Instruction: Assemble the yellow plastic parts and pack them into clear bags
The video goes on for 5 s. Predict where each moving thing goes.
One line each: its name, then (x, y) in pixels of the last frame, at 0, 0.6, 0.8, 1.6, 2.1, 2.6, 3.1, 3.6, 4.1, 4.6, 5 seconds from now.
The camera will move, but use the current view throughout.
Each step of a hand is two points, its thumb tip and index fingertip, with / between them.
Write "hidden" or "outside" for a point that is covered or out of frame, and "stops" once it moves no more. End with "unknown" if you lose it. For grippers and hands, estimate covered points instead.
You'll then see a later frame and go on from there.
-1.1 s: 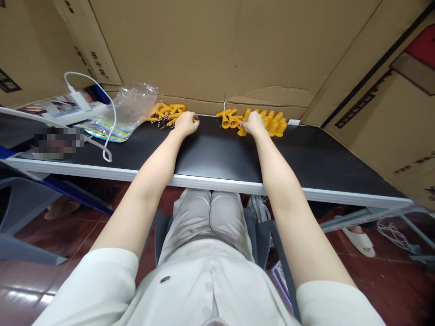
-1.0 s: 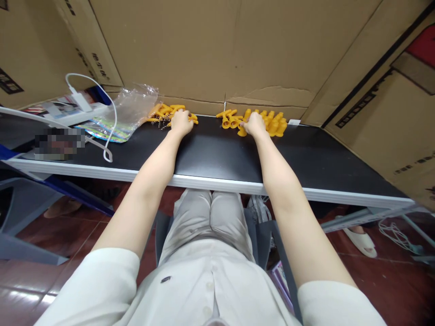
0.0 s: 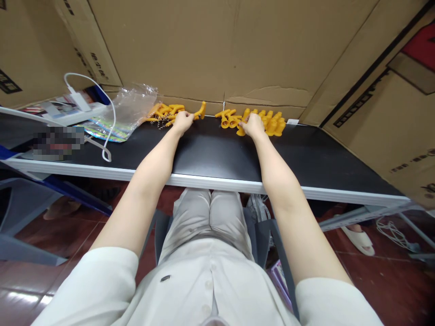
yellow plastic handle with bead chain: (198, 113) (184, 103) (189, 105) (199, 109) (207, 122) (209, 121) (210, 121) (209, 122) (210, 123) (208, 123) (207, 119)
yellow plastic tube body: (242, 129) (242, 129) (241, 130) (229, 123) (228, 124) (228, 122) stops
left hand: (194, 116)/(192, 118) (201, 105)/(199, 106) (204, 110)/(202, 111) (214, 108)/(212, 116) (208, 110)/(208, 116) (205, 126)/(210, 109) (207, 124)/(209, 119) (205, 127)/(208, 122) (205, 128)/(207, 124) (202, 130)/(205, 122) (203, 127)/(205, 116)
right hand: (239, 125)/(243, 121) (239, 125)/(243, 122) (238, 129)/(241, 125) (229, 129)/(227, 123) (227, 129)/(225, 123) (226, 128)/(224, 120) (225, 128)/(223, 120) (222, 129)/(221, 120) (223, 128)/(221, 120) (224, 130)/(226, 120) (222, 110)/(231, 123)

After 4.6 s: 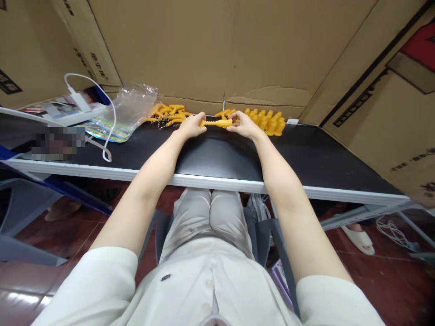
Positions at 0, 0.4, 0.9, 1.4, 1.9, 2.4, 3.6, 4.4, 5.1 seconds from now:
yellow plastic handle with bead chain: (208, 123) (208, 118) stops
yellow plastic tube body: (224, 123) (225, 120) (225, 119) (224, 119) (226, 116) (228, 115) (225, 113) stops
left hand: (203, 129)/(205, 121) (203, 127)/(206, 116) (203, 126)/(207, 117) (203, 126)/(206, 117) (202, 123)/(205, 110) (203, 122)/(206, 109) (203, 121)/(205, 108) (207, 124)/(206, 112) (208, 124)/(207, 114)
right hand: (224, 130)/(226, 120) (222, 110)/(231, 123) (221, 108)/(229, 122) (220, 117)/(229, 121) (223, 103)/(229, 120) (227, 99)/(230, 118) (223, 100)/(228, 115) (223, 102)/(226, 118) (221, 109)/(230, 117)

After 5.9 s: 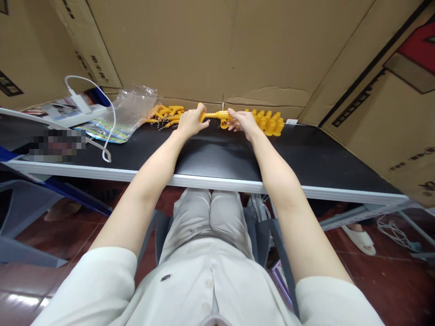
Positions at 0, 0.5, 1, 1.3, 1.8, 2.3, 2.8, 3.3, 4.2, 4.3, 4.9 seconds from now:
yellow plastic handle with bead chain: (207, 116) (208, 114) (236, 100) (224, 99) (220, 112) (213, 114) stops
yellow plastic tube body: (224, 115) (228, 113) (247, 108) (235, 106) (228, 112) (222, 117) (217, 122) stops
yellow plastic handle with bead chain: hidden (176, 121) (176, 121) (176, 121) (176, 121) (176, 121) (176, 121) (190, 121) (195, 126) (193, 129) (199, 127)
left hand: (206, 123)/(205, 111) (211, 122)/(210, 103) (208, 121)/(208, 124) (207, 122)/(208, 125) (205, 124)/(207, 126) (206, 125)/(207, 128) (204, 127)/(206, 130) (185, 132)/(183, 122) (191, 114)/(194, 112) (191, 112)/(193, 110) (200, 129)/(195, 129)
right hand: (221, 105)/(229, 118) (232, 99)/(230, 112) (241, 101)/(248, 103) (227, 110)/(232, 101) (217, 121)/(214, 116) (215, 122)/(217, 109) (253, 121)/(258, 111) (253, 129)/(255, 119) (235, 136)/(237, 128) (235, 137)/(237, 130) (234, 138)/(237, 133)

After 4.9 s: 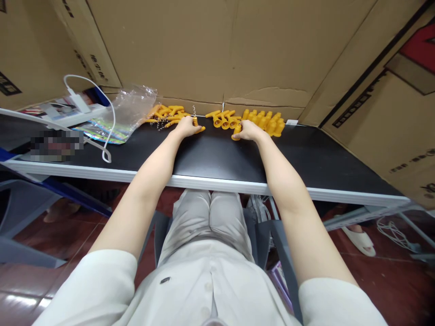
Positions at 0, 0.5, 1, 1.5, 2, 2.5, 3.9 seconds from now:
yellow plastic handle with bead chain: (198, 127) (202, 125) (205, 130) (209, 123) (208, 119) (208, 119) (208, 114)
yellow plastic tube body: (237, 133) (237, 127) (236, 129) (229, 125) (229, 121) (228, 119) (230, 116)
left hand: (200, 130)/(195, 130) (200, 135)/(201, 132) (203, 134)/(204, 132) (206, 129)/(209, 121) (204, 127)/(208, 117) (204, 127)/(207, 117) (205, 123)/(209, 107)
right hand: (234, 138)/(237, 133) (236, 134)/(236, 129) (239, 134)/(236, 128) (229, 130)/(225, 124) (224, 128)/(222, 119) (224, 126)/(223, 111) (241, 98)/(230, 124)

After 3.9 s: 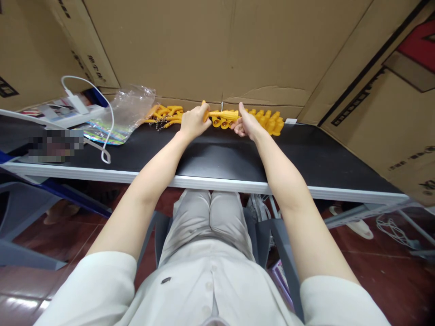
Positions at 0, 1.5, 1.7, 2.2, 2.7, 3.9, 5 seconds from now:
left hand: (204, 122)/(208, 107) (210, 121)/(209, 110) (210, 121)/(209, 111) (211, 122)/(209, 111) (211, 122)/(210, 112) (209, 122)/(209, 112) (196, 121)/(191, 97)
right hand: (240, 98)/(229, 124) (231, 99)/(229, 117) (231, 98)/(228, 117) (232, 99)/(231, 120) stops

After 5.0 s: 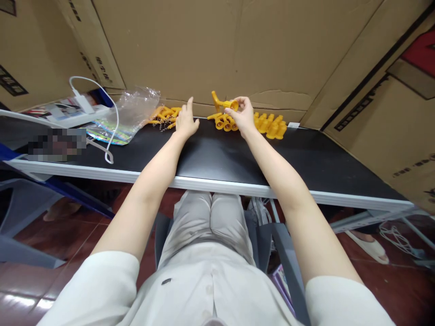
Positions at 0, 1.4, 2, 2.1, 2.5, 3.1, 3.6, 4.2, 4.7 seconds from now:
yellow plastic handle with bead chain: hidden (164, 115) (171, 100) (173, 101) (178, 104) (189, 112) (198, 114) (203, 114) (210, 121)
yellow plastic tube body: hidden hidden hidden hidden (264, 134) (256, 134) (228, 127) (230, 122) (228, 124)
left hand: (199, 123)/(195, 99) (185, 126)/(181, 117) (181, 90)/(180, 97) (182, 91)/(181, 98) (186, 95)/(186, 102) (190, 99)/(187, 101) (197, 106)/(196, 103) (200, 107)/(202, 101) (213, 122)/(212, 105)

